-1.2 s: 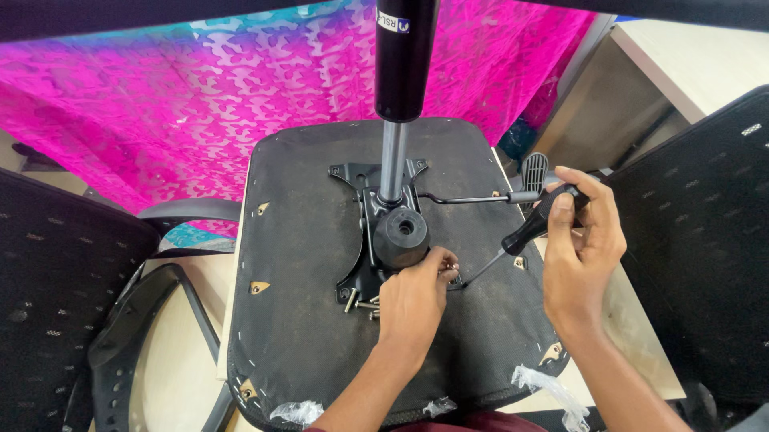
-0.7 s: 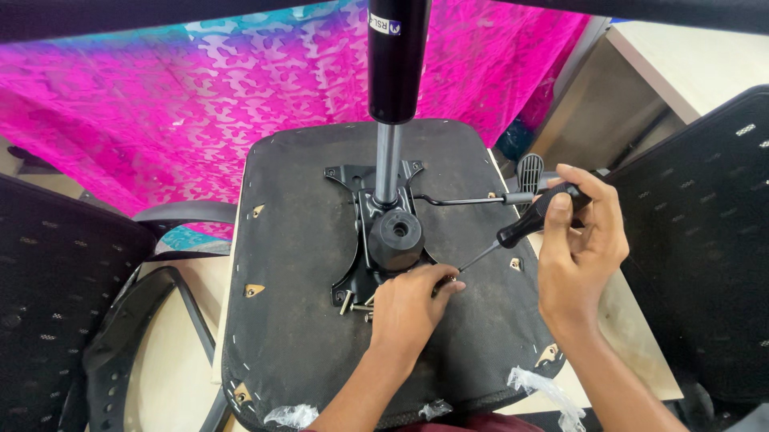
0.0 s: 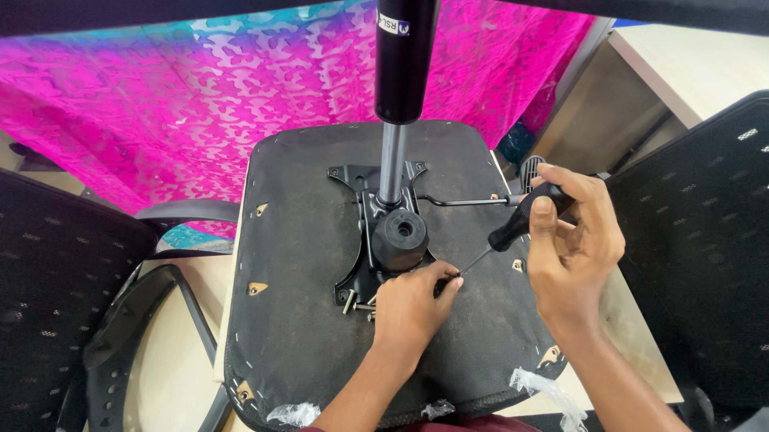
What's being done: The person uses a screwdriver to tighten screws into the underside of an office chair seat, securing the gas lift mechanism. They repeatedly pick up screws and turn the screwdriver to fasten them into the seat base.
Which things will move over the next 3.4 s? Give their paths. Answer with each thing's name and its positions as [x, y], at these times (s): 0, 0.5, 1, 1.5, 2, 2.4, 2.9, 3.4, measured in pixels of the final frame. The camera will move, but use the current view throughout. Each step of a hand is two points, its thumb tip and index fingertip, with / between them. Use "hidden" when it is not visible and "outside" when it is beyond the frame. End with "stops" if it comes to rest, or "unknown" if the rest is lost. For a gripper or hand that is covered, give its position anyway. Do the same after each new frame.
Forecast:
black-handled screwdriver: [513, 228] [508, 230] [499, 224] [497, 228] stops
left hand: [459, 280]/[452, 275] [459, 280]/[453, 272] [459, 282]/[452, 273] [456, 279]/[451, 272] [457, 281]/[452, 275] [456, 283]/[453, 275] [456, 282]/[452, 274] [486, 282]/[466, 241]
right hand: [536, 196]/[541, 171] [534, 200]/[537, 176] [534, 199]/[521, 165] [516, 204]/[517, 170] [513, 195]/[507, 172] [530, 202]/[518, 167] [498, 204]/[510, 179] [535, 209]/[523, 175]

